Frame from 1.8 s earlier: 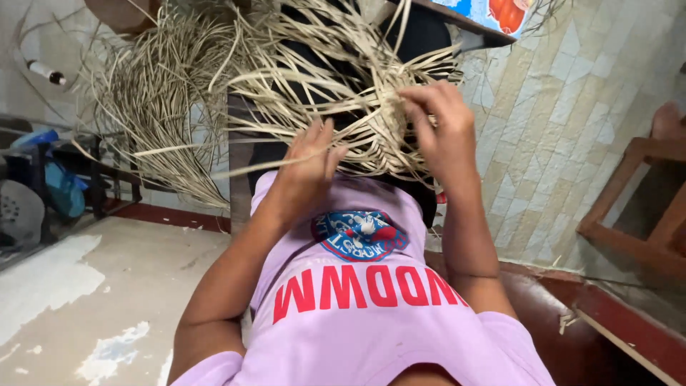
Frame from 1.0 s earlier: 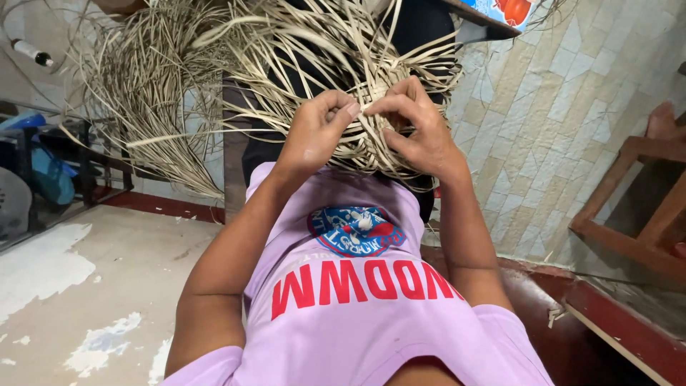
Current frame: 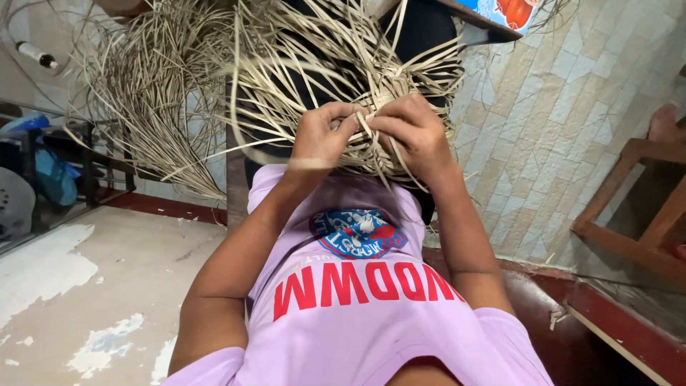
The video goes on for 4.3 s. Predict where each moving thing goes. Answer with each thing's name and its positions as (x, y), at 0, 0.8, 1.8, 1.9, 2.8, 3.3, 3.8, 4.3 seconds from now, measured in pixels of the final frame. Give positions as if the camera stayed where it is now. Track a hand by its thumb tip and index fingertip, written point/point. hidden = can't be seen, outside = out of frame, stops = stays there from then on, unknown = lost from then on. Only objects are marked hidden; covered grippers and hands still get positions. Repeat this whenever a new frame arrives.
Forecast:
partly woven straw piece with long loose strands: (371, 118) (377, 120) (384, 123) (383, 124) (385, 113) (382, 114) (382, 117) (379, 121)
left hand: (360, 116)/(365, 109) (365, 117)/(371, 109) (375, 113)/(376, 113) (377, 113)/(375, 114) (381, 113)/(376, 112) (375, 117)/(372, 105) (381, 124)/(378, 110) (377, 100)/(376, 113)
right hand: (373, 123)/(369, 127) (374, 119)/(376, 120) (383, 152)/(383, 128) (379, 152)/(383, 130) (400, 118)/(394, 122) (381, 127)/(398, 121) (389, 150)/(399, 138) (367, 148)/(381, 101)

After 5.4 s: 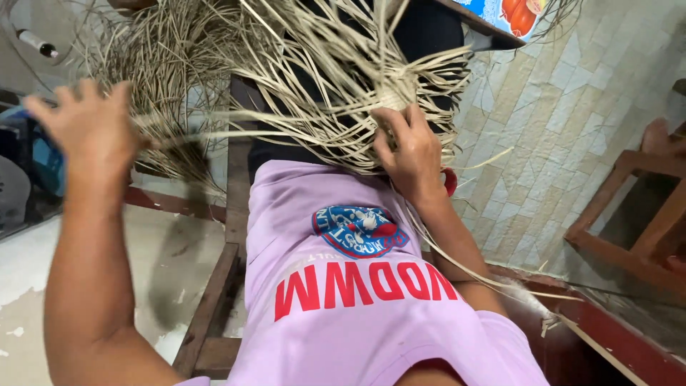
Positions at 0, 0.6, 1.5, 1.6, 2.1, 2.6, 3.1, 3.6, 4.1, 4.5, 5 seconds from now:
partly woven straw piece with long loose strands: (377, 113) (384, 115) (391, 116) stops
left hand: (167, 149)/(126, 89) (361, 107)/(353, 115) (374, 106)/(381, 114) (376, 111)/(385, 118) (378, 115)/(383, 115) (377, 117)/(387, 112) (386, 118)/(387, 114) (381, 113)/(388, 116) (381, 111)/(388, 111) (387, 111)/(392, 114) (393, 110)/(391, 116)
right hand: (381, 130)/(377, 112) (388, 127)/(398, 103) (386, 131)/(392, 98) (387, 129)/(395, 99) (384, 114)/(389, 106) (394, 138)/(388, 130) (387, 91)/(389, 95) (400, 126)/(387, 116) (389, 114)/(394, 110) (394, 98)/(393, 98) (394, 108)/(398, 103)

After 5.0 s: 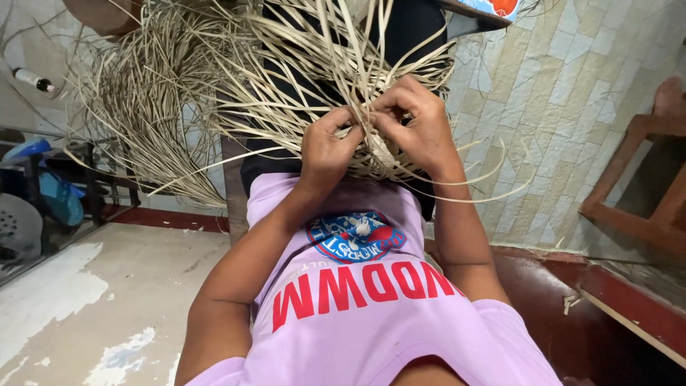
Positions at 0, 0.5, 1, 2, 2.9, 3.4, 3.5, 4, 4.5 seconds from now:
left hand: (371, 116)/(369, 122) (369, 120)/(368, 124) (369, 108)/(357, 132) (374, 119)/(371, 111) (359, 115)/(359, 114) (360, 122)/(362, 121) (363, 121)/(365, 118) (368, 120)/(367, 125) (352, 94)/(355, 132)
right hand: (371, 114)/(374, 109) (353, 163)/(373, 125) (680, 270)/(676, 306) (362, 158)/(361, 157) (364, 113)/(367, 105) (360, 122)/(360, 107) (360, 123)/(362, 110) (380, 138)/(385, 141) (375, 132)/(369, 106)

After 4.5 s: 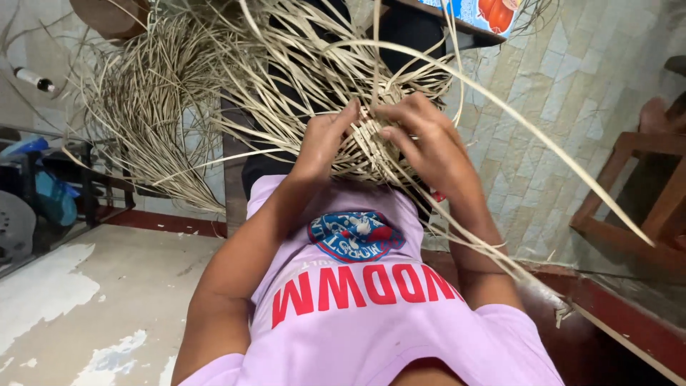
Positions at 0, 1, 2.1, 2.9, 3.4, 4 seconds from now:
partly woven straw piece with long loose strands: (368, 131) (359, 129) (364, 136) (386, 133) (386, 137) (374, 135)
left hand: (358, 97)/(359, 134) (300, 146)/(297, 121) (350, 131)/(357, 125) (362, 122)/(367, 123) (371, 122)/(375, 124) (358, 121)/(361, 121)
right hand: (380, 133)/(374, 108) (383, 145)/(360, 113) (357, 120)/(357, 120) (375, 117)/(371, 120) (377, 112)/(383, 112) (380, 131)/(384, 132)

